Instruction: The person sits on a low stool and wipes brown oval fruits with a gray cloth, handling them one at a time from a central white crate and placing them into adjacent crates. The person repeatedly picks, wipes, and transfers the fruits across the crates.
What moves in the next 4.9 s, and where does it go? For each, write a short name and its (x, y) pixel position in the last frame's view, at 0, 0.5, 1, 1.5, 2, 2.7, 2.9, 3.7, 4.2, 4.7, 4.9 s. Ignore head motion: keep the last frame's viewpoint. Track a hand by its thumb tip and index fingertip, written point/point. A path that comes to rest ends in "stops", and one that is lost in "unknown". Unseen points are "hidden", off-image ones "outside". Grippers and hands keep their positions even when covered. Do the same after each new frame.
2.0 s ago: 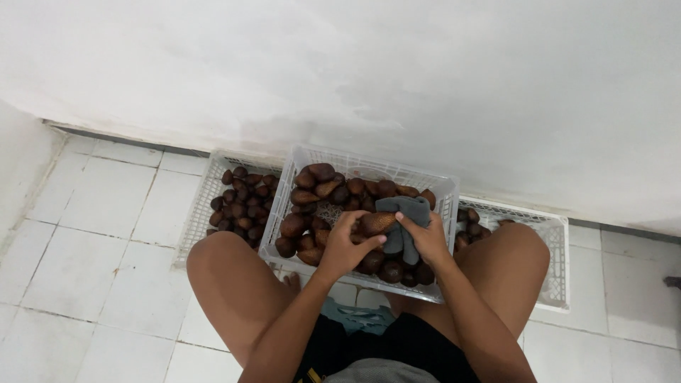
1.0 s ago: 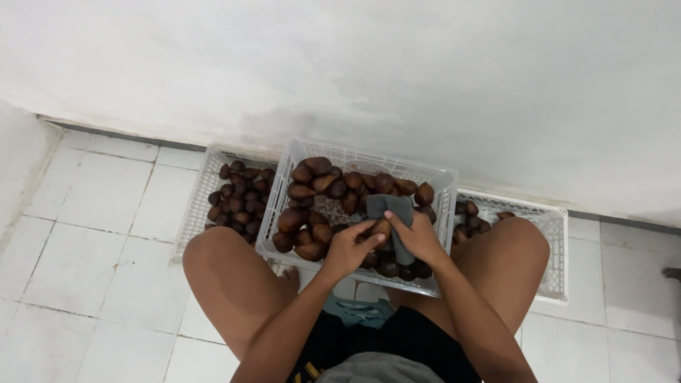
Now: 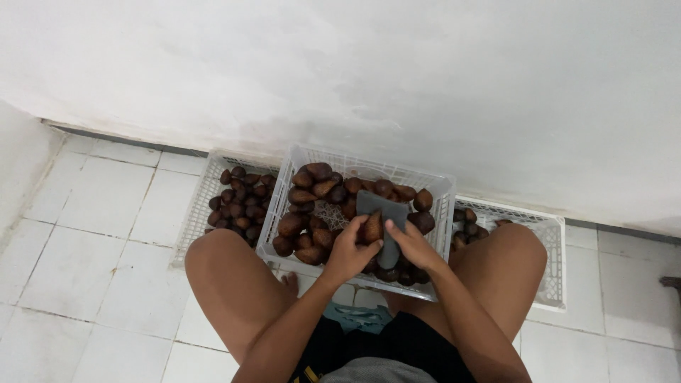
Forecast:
gray cloth: (385, 218) (393, 220) (396, 215) (385, 219) (395, 209) (422, 213) (405, 211) (386, 213) (407, 204) (399, 216) (415, 208)
brown oval fruit: (371, 228) (370, 223) (370, 224) (373, 234) (372, 227) (379, 225) (372, 227) (368, 228) (388, 226) (386, 235) (394, 232)
left hand: (384, 239)/(375, 219) (380, 231)/(370, 214) (377, 229)/(368, 211) (380, 237)/(379, 222) (379, 231)/(367, 217) (384, 234)/(367, 211) (378, 232)/(368, 221) (370, 227)/(365, 221) (380, 231)/(377, 221) (389, 240)/(389, 232) (387, 240)/(388, 227)
right hand: (384, 219)/(381, 212) (401, 202)/(391, 212) (406, 203)/(401, 210) (394, 224)/(381, 217) (394, 222)/(393, 210) (447, 200)/(430, 223) (417, 223)/(414, 211) (390, 229)/(384, 195) (421, 191)/(408, 211) (405, 211)/(394, 221) (431, 201)/(421, 213)

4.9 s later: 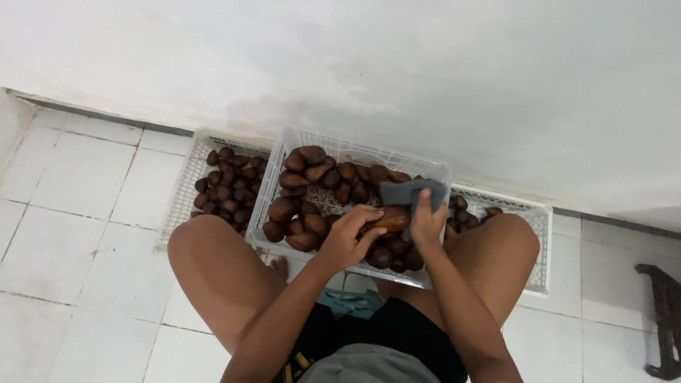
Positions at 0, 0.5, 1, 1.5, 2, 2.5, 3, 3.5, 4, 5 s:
gray cloth: (411, 195) (388, 207) (387, 210) (434, 180) (372, 218) (421, 186) (429, 189) (352, 210) (418, 159) (322, 187)
brown oval fruit: (390, 219) (371, 210) (374, 216) (358, 194) (362, 232) (376, 215) (362, 205) (346, 205) (329, 205) (289, 219)
left hand: (383, 227)/(384, 214) (375, 217)/(374, 191) (375, 226)/(363, 209) (363, 206)/(349, 204) (379, 230)/(376, 229) (379, 230)/(364, 203) (363, 216)/(351, 195) (365, 219)/(365, 226) (319, 212)/(323, 205) (280, 219)/(282, 206)
right hand: (428, 188)/(416, 200) (398, 194)/(382, 204) (388, 184)/(384, 203) (450, 182)/(446, 182) (373, 234)/(376, 210) (437, 161)/(422, 185) (464, 159)/(432, 162) (347, 222)/(357, 205) (439, 149)/(423, 169) (319, 157)/(329, 175)

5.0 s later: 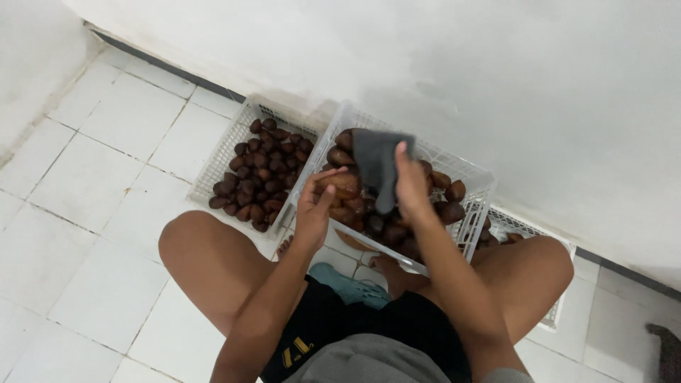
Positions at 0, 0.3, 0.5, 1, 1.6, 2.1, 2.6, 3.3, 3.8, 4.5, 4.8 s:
gray cloth: (379, 163) (349, 182) (343, 172) (298, 166) (250, 209) (268, 234) (269, 207) (261, 214) (238, 162) (443, 165) (502, 183)
brown oval fruit: (342, 185) (336, 189) (330, 188) (272, 169) (235, 192) (260, 215) hidden hidden hidden hidden hidden
left hand: (334, 182)/(337, 171) (341, 194)/(334, 176) (334, 195)/(329, 175) (269, 174)/(259, 153) (151, 181)/(155, 134) (231, 166)/(223, 154) (214, 151)/(203, 137) (216, 155)/(204, 141) (240, 131)/(236, 128) (312, 131)/(333, 112) (366, 174)/(376, 166)
right hand: (389, 131)/(384, 155) (357, 164)/(346, 183) (340, 164)/(345, 175) (280, 169)/(286, 159) (240, 184)/(242, 197) (265, 211)/(268, 225) (278, 205)/(271, 207) (265, 198)/(266, 209) (241, 137)/(251, 139) (457, 159)/(462, 149) (523, 181)/(525, 176)

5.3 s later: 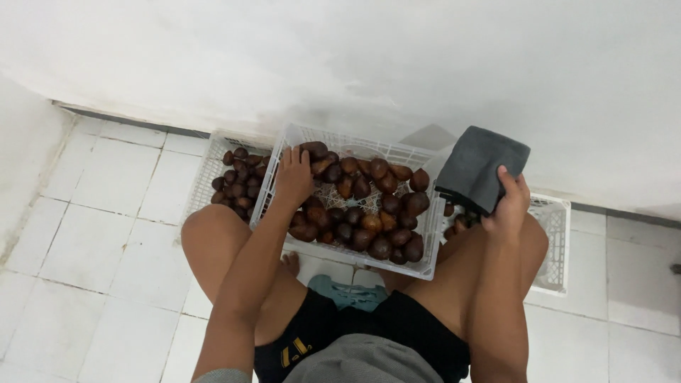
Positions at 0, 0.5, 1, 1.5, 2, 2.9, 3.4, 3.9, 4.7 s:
gray cloth: (482, 168) (477, 168) (474, 167) (362, 201) (408, 192) (378, 200) (388, 198) (407, 192) (381, 193)
brown oval fruit: (298, 154) (299, 155) (340, 165) (347, 205) (372, 200) (366, 203) (375, 205) stops
left hand: (310, 176)/(304, 153) (315, 178)/(307, 166) (341, 177)/(333, 159) (365, 218)/(361, 205) (371, 209)/(368, 193) (372, 209)/(376, 197) (374, 212)/(377, 205) (367, 200)/(369, 193) (373, 207)/(378, 201)
right hand: (501, 165)/(502, 161) (491, 163)/(499, 155) (486, 168)/(499, 158) (363, 216)/(361, 184) (430, 172)/(421, 193) (391, 176)/(374, 187) (402, 173)/(389, 178) (438, 180)/(410, 196) (393, 167)/(385, 181)

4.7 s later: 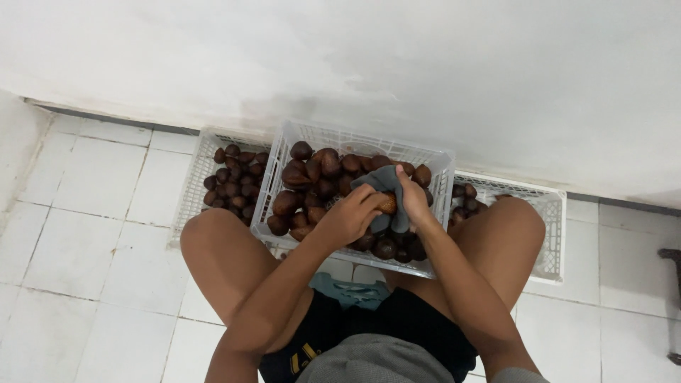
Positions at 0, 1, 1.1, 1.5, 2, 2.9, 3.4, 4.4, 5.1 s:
gray cloth: (385, 191) (378, 193) (379, 192) (388, 194) (397, 199) (376, 186) (393, 201) (385, 203) (390, 194)
brown oval fruit: (385, 203) (369, 211) (372, 210) (383, 212) (383, 218) (367, 207) (385, 203) (378, 207) (378, 197)
left hand: (381, 208)/(386, 202) (384, 212)/(379, 211) (385, 210)/(375, 204) (395, 213)/(389, 203) (382, 222)/(383, 211) (378, 206)/(373, 200) (379, 209)/(390, 194) (376, 217)/(378, 199) (374, 203)/(366, 192)
right hand: (398, 165)/(389, 178) (391, 201)/(385, 188) (392, 188)/(382, 194) (408, 175)/(402, 202) (419, 186)/(411, 214) (381, 184)/(379, 182) (386, 170)/(387, 183) (384, 175)/(382, 182) (396, 177)/(393, 182)

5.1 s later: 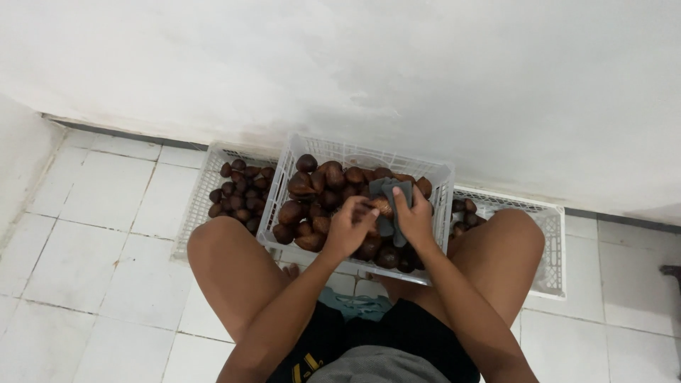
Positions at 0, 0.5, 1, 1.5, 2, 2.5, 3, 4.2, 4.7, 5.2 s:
gray cloth: (393, 203) (390, 211) (392, 202) (388, 202) (394, 195) (392, 207) (407, 197) (386, 212) (384, 207) (359, 212)
brown oval fruit: (381, 206) (379, 210) (380, 204) (376, 208) (369, 207) (376, 218) (377, 208) (376, 220) (365, 216) hidden
left hand: (377, 212)/(370, 202) (378, 219)/(382, 203) (375, 208)/(372, 201) (382, 215)/(372, 197) (376, 213)/(367, 196) (386, 227)/(381, 215) (379, 218)/(375, 203) (382, 225)/(384, 218) (380, 216)/(370, 198) (354, 200)/(357, 195)
right hand: (399, 186)/(395, 192) (395, 182)/(384, 192) (403, 181)/(395, 192) (396, 186)/(389, 200) (400, 198)/(396, 195) (398, 194)/(396, 219) (426, 193)/(416, 212) (394, 196)/(389, 216) (390, 221)/(383, 185) (355, 240)/(354, 202)

